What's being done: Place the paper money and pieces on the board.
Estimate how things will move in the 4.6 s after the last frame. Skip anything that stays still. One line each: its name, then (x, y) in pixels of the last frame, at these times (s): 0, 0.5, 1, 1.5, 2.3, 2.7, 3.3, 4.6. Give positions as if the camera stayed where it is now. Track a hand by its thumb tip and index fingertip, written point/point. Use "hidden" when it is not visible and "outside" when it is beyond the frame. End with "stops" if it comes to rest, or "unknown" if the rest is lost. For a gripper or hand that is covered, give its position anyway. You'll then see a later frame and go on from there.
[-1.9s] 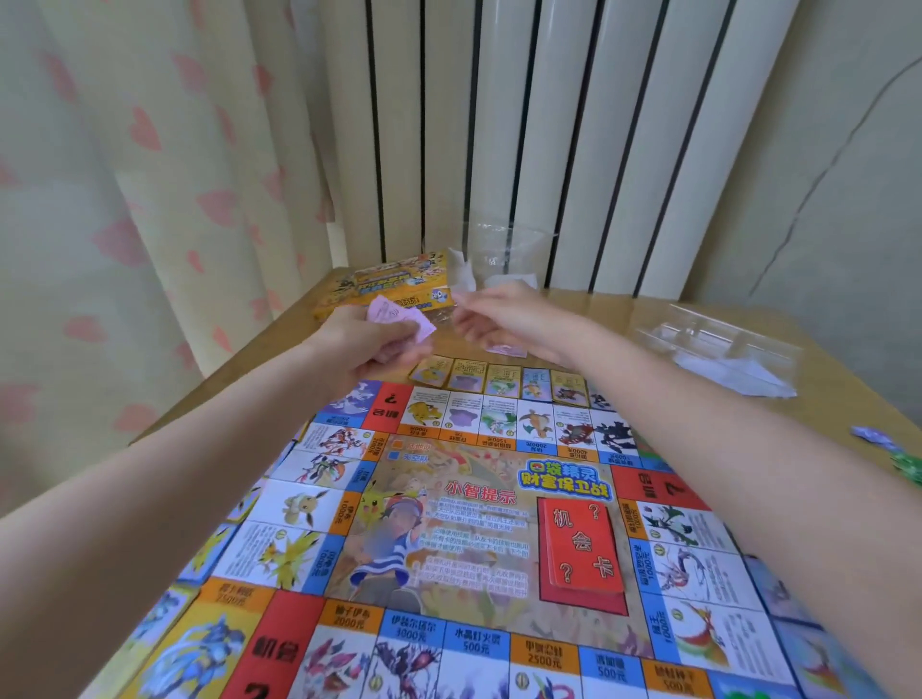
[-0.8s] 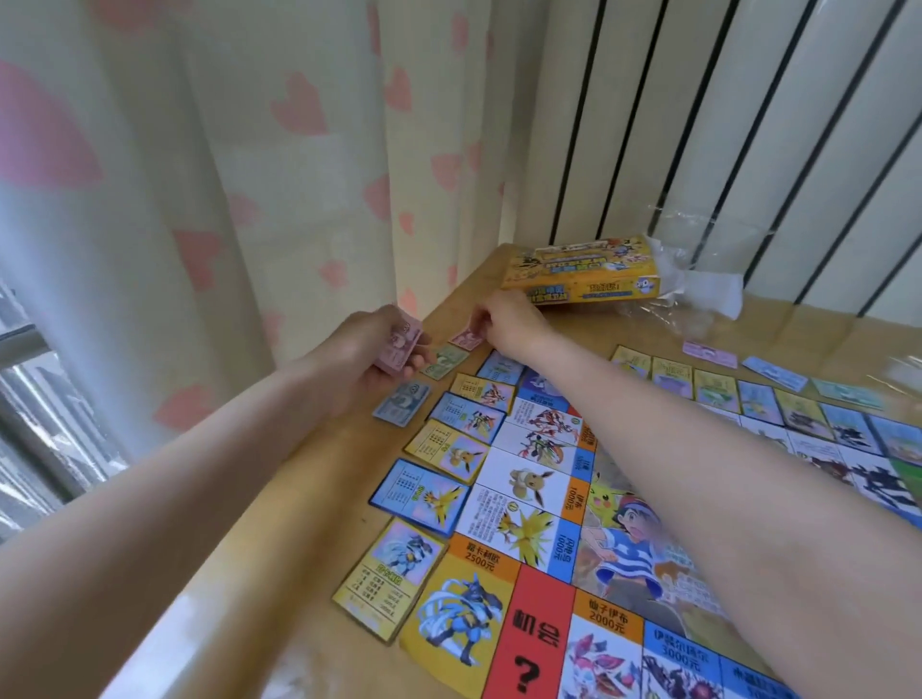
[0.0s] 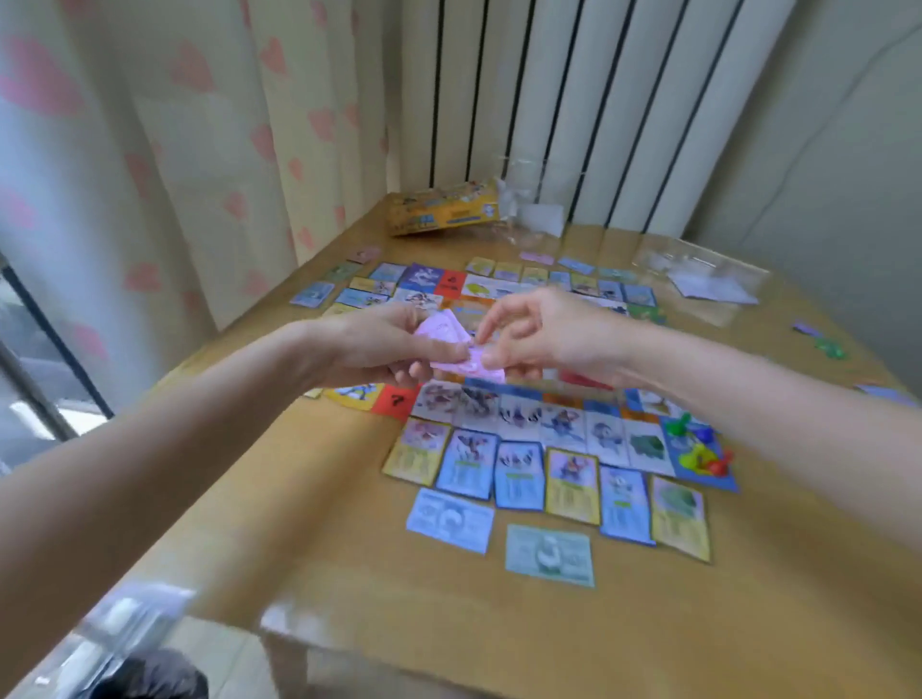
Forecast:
stack of pink play money: (448, 339) (583, 459) (762, 422) outside outside stops
pink play banknote: (483, 365) (642, 581) (646, 592) stops
stack of purple play money: (886, 393) (886, 393) (886, 393) (886, 393) outside outside outside outside
left hand: (474, 370)/(460, 374) (628, 464)/(609, 483) (766, 443)/(781, 448) outside outside outside outside outside
right hand: (484, 379)/(485, 358) (654, 595)/(675, 578) (780, 403)/(743, 378) outside outside outside outside outside

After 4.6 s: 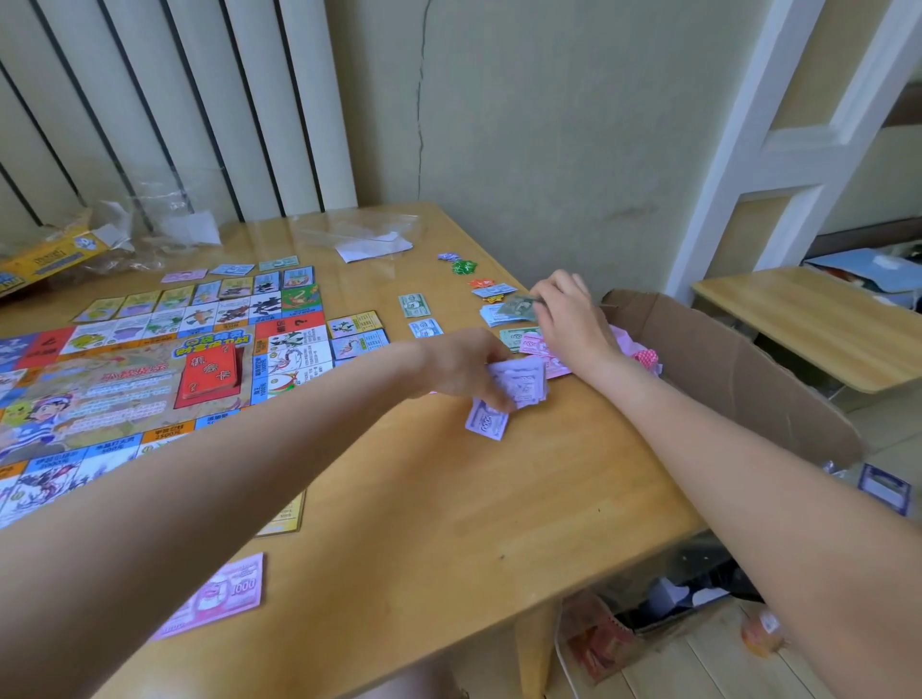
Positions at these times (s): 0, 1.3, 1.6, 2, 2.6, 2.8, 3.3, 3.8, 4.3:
stack of purple play money: (510, 391) (528, 393) (528, 395) (476, 333) (397, 282) (392, 261) (329, 252) (308, 255) (58, 253)
purple play banknote: hidden hidden hidden hidden hidden (414, 295) (418, 263) (406, 284) (406, 284)
left hand: (514, 406)/(513, 389) (532, 410)/(536, 396) (528, 410)/(529, 395) (489, 348)/(486, 339) (409, 287)/(414, 285) (396, 263)/(405, 267) (331, 260)/(338, 252) (310, 268)/(313, 259) (63, 248)/(74, 246)
right hand: (545, 297)/(541, 298) (541, 360)/(561, 350) (550, 372)/(562, 362) (515, 302)/(532, 309) (406, 290)/(407, 271) (403, 285)/(403, 264) (421, 266)/(423, 251) (345, 241)/(348, 253) (202, 247)/(197, 241)

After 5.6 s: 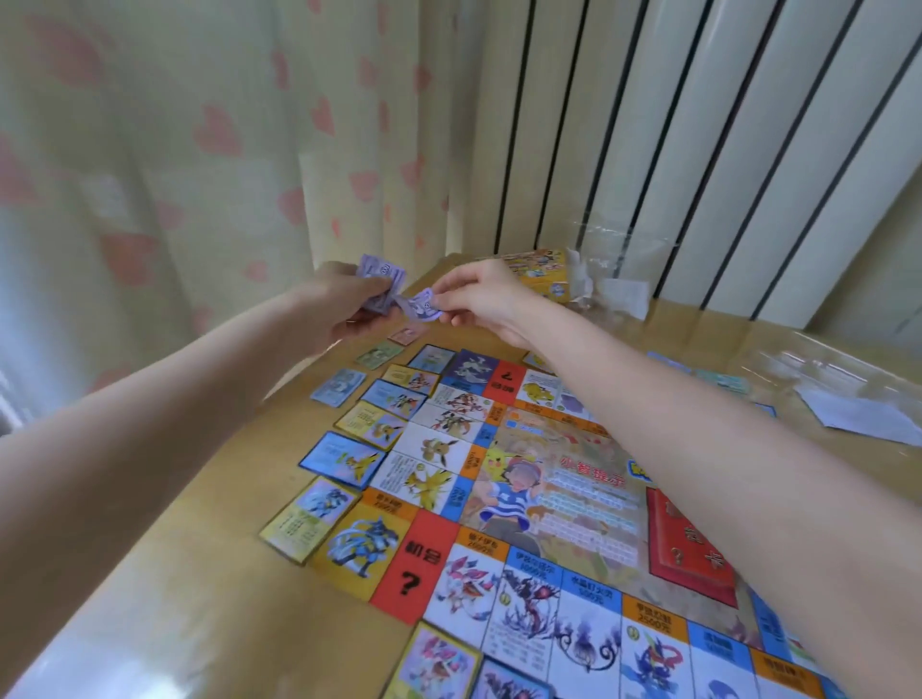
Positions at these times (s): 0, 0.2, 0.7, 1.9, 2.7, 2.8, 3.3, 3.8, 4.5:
stack of purple play money: (379, 281) (308, 294) (305, 383) (448, 585) outside outside outside stops
purple play banknote: (422, 306) (325, 379) (275, 449) hidden hidden hidden hidden hidden hidden
left hand: (384, 282)/(386, 286) (319, 299)/(323, 299) (321, 412)/(325, 394) (517, 566)/(483, 610) outside outside outside outside outside
right hand: (427, 315)/(429, 305) (349, 367)/(349, 360) (346, 376)/(347, 382) (491, 677)/(506, 673) outside outside outside outside outside

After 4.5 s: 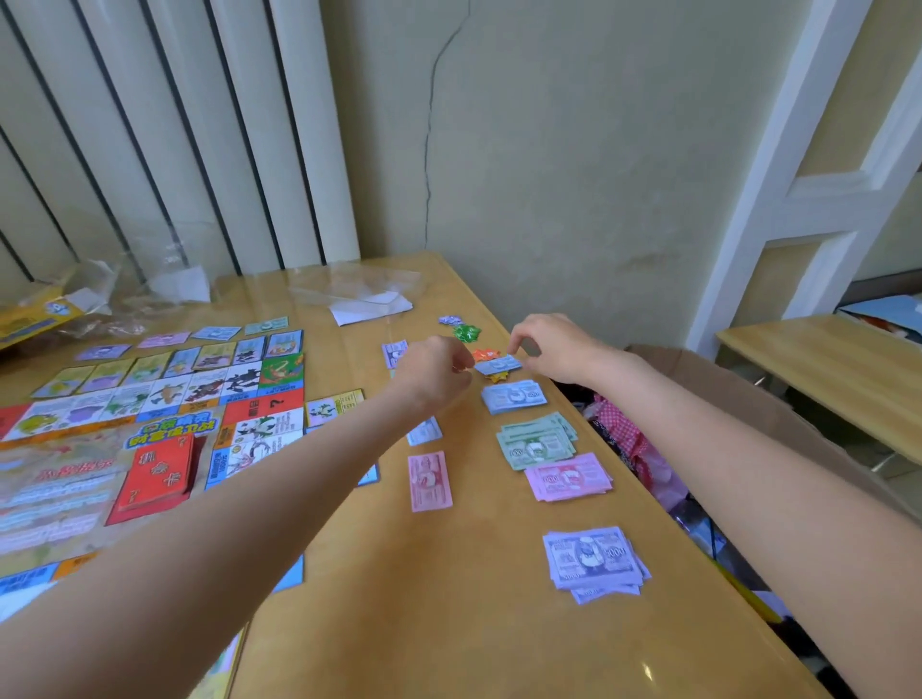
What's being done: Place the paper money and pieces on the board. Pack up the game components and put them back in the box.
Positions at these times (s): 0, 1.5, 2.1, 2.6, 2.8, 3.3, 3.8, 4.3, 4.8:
blue play banknote: (498, 365) (513, 395) hidden hidden hidden hidden hidden hidden hidden
clear plastic tray: (356, 290) (356, 290) (356, 290) (351, 286) (296, 230) (220, 239) (256, 265) (252, 237) (222, 245)
yellow and white instruction booklet: (370, 307) (370, 307) (370, 307) (370, 307) (370, 307) (373, 303) (342, 172) (285, 212) (232, 236)
yellow game box: (37, 314) (37, 314) (37, 314) (37, 314) (37, 314) (37, 314) (37, 314) (37, 314) outside
left hand: (461, 368)/(466, 359) (482, 393)/(483, 389) (329, 318)/(345, 317) (272, 292)/(285, 282) (262, 290)/(273, 254) (183, 265)/(196, 264) (223, 289)/(243, 282) (220, 257)/(225, 231) (90, 310)/(70, 283)
right hand: (522, 358)/(509, 354) (517, 410)/(514, 397) (399, 319)/(396, 309) (387, 289)/(382, 286) (359, 261)/(356, 260) (330, 317)/(348, 300) (363, 175)/(355, 175) (291, 237)/(295, 232) (245, 235)/(257, 236)

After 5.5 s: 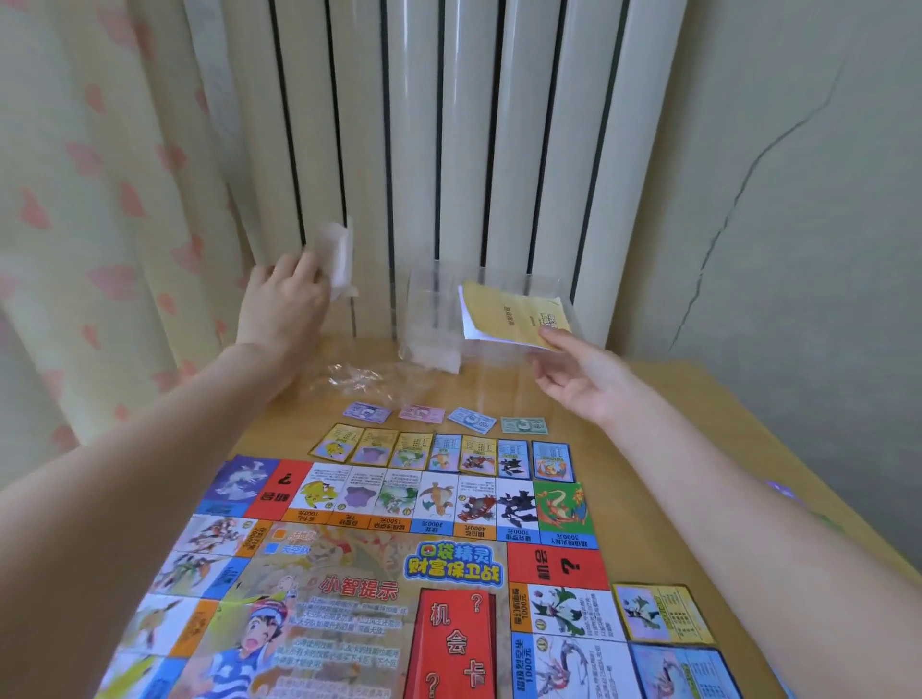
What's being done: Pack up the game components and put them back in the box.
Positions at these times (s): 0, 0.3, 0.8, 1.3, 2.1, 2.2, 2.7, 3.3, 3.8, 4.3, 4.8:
clear plastic tray: (487, 313) (493, 217) (441, 109) (328, 160) (296, 240) (301, 240) (272, 163) (178, 195) (176, 281) (220, 236) (217, 242)
yellow and white instruction booklet: (514, 317) (524, 221) (482, 108) (388, 149) (367, 211) (372, 212) (365, 145) (229, 167) (209, 243) (245, 355) (248, 353)
yellow game box: (295, 320) (254, 304) (187, 574) (203, 590) (239, 548) (247, 557) (260, 532) (261, 545) (248, 561) (268, 552) (265, 565)
left hand: (277, 318)/(296, 293) (273, 231)/(315, 186) (321, 456)/(318, 448) (319, 506)/(326, 513) (192, 377)/(229, 347) (194, 374)/(226, 352) (150, 335)/(177, 309) (57, 363)/(134, 340) (118, 347)/(166, 343) (180, 360)/(177, 339) (172, 365)/(172, 340)
right hand: (533, 336)/(540, 334) (562, 234)/(575, 238) (527, 111)/(564, 100) (425, 100)/(484, 23) (375, 184)/(393, 107) (379, 178)/(389, 86) (372, 93)/outside (191, 66)/outside (172, 177)/(119, 104) (210, 373)/(246, 362) (226, 359)/(87, 201)

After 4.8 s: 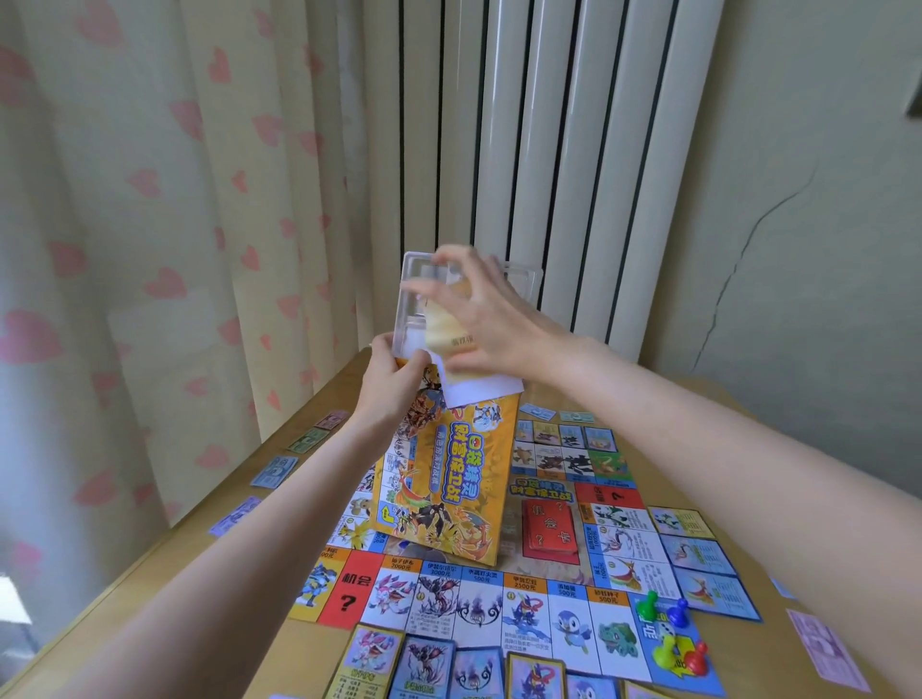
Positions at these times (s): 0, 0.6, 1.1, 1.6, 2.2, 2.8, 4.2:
clear plastic tray: (464, 288) (453, 302) (452, 292) (445, 304) hidden hidden hidden
yellow and white instruction booklet: (467, 340) (445, 265) (445, 311) (445, 321) hidden hidden hidden
left hand: (420, 347)/(411, 336) (420, 350)/(412, 339) (420, 351)/(408, 336) (427, 350)/(408, 334) (403, 345)/(374, 327) (409, 354)/(397, 355) (434, 366)/(431, 364)
right hand: (454, 343)/(415, 271) (441, 271)/(423, 195) (436, 346)/(437, 287) (449, 334)/(448, 272) (525, 316)/(511, 295) (481, 360)/(456, 345) (481, 367)/(455, 359)

